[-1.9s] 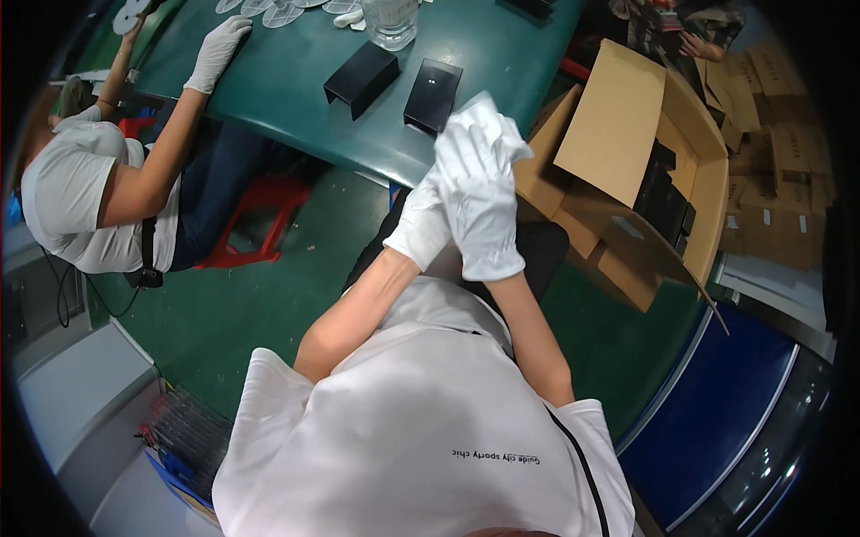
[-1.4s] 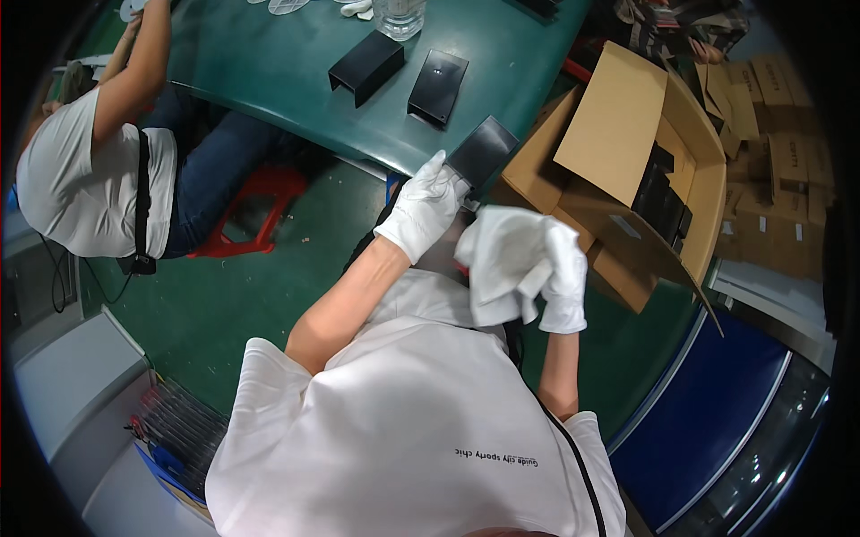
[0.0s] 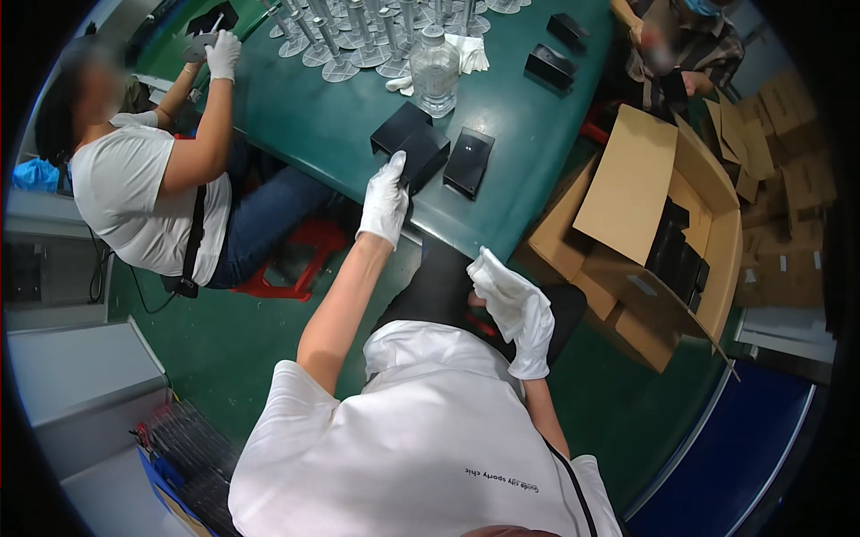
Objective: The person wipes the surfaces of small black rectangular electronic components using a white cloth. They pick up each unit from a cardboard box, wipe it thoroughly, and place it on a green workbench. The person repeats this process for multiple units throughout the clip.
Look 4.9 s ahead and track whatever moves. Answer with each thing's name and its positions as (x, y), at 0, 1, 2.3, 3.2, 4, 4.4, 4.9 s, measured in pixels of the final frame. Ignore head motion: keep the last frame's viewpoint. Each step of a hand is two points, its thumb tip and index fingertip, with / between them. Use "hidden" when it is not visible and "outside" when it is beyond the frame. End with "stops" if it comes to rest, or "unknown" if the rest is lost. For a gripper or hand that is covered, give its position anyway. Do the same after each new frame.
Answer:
white wiping cloth: (500, 289) (453, 176) (523, 295) (513, 227) (508, 226) (531, 249) (513, 210)
black rectangular housing: (423, 157) (391, 183) (434, 148) stops
black rectangular housing: (468, 161) (468, 161) (438, 199) hidden hidden (486, 225) (491, 225)
left hand: (399, 151)/(407, 147) (442, 183)/(471, 172) (421, 197)/(432, 207) (479, 270)/(482, 254) (480, 272)/(482, 245) (482, 263)/(483, 238) (458, 235)/(481, 224)
right hand: (512, 298)/(513, 280) (443, 226)/(436, 191) (577, 283)/(552, 272) (453, 255)/(459, 228) (453, 253)/(459, 225) (552, 265)/(564, 241) (472, 242)/(473, 215)

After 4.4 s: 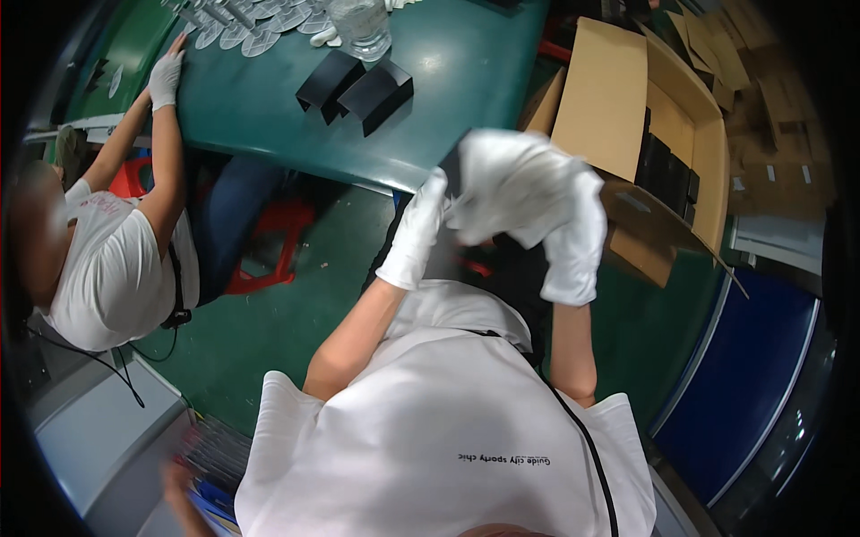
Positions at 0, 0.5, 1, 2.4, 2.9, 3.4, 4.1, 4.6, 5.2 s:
white wiping cloth: (508, 185) (480, 146) (487, 268) (483, 240) (494, 237) (522, 244) (539, 96) (434, 171) (500, 112)
black rectangular housing: (453, 168) (458, 166) (464, 165) (344, 106) (331, 111) stops
black rectangular housing: outside outside outside outside outside outside (471, 132) (455, 125) (464, 109)
left hand: (458, 209)/(452, 181) (424, 184)/(447, 167) (432, 180)/(451, 159) (330, 127)/(332, 128) (498, 42)/(501, 19) outside (472, 171)/(469, 151) (445, 192)/(445, 177) (458, 128)/(476, 113)
right hand: (536, 200)/(544, 171) (440, 190)/(435, 160) (508, 247)/(502, 227) (530, 201)/(496, 200) (529, 218)/(510, 213) (556, 231)/(528, 217) (524, 121)/(526, 98) (438, 211)/(418, 186) (469, 110)/(475, 77)

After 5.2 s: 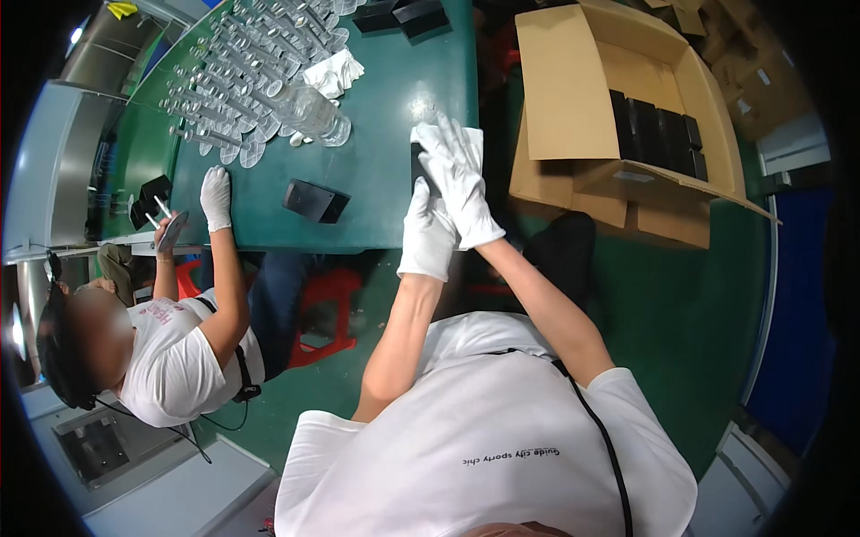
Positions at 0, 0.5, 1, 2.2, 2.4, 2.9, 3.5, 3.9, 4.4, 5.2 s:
white wiping cloth: (454, 150) (485, 266) (501, 198) (456, 239) (501, 168) (433, 190) (468, 275) (455, 278) (472, 256) (506, 244)
black rectangular housing: (421, 161) (431, 179) (466, 210) (443, 194) (442, 205) (420, 199) (400, 193) (300, 178) (293, 188) hidden
black rectangular housing: (422, 17) (422, 17) (422, 17) (422, 17) (422, 17) (422, 17) (422, 17) (422, 17) (422, 17) (431, 40)
left hand: (422, 180)/(435, 159) (396, 188)/(420, 177) (466, 239)/(466, 227) (450, 243)/(448, 222) (431, 226)/(444, 208) (400, 218)/(430, 198) (404, 220)/(395, 207) (302, 215)/(316, 200) (431, 85)/(406, 56) (429, 32)/(429, 37)
right hand: (428, 160)/(419, 130) (506, 248)/(496, 238) (521, 181)/(479, 175) (475, 240)/(471, 218) (508, 197)/(507, 163) (424, 240)/(407, 217) (487, 276)/(473, 267) (471, 279)/(456, 266) (473, 277)/(482, 242) (531, 236)/(519, 232)

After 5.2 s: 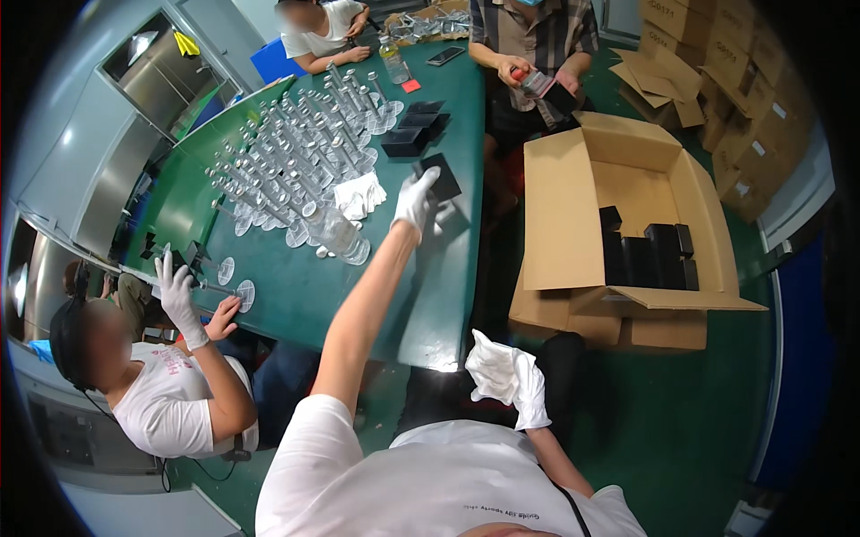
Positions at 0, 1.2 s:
white wiping cloth: (493, 368) (503, 303)
black rectangular housing: (438, 177) (436, 322)
left hand: (436, 169)/(437, 172) (416, 334)/(428, 327)
right hand: (516, 362)/(507, 357) (507, 313)/(500, 299)

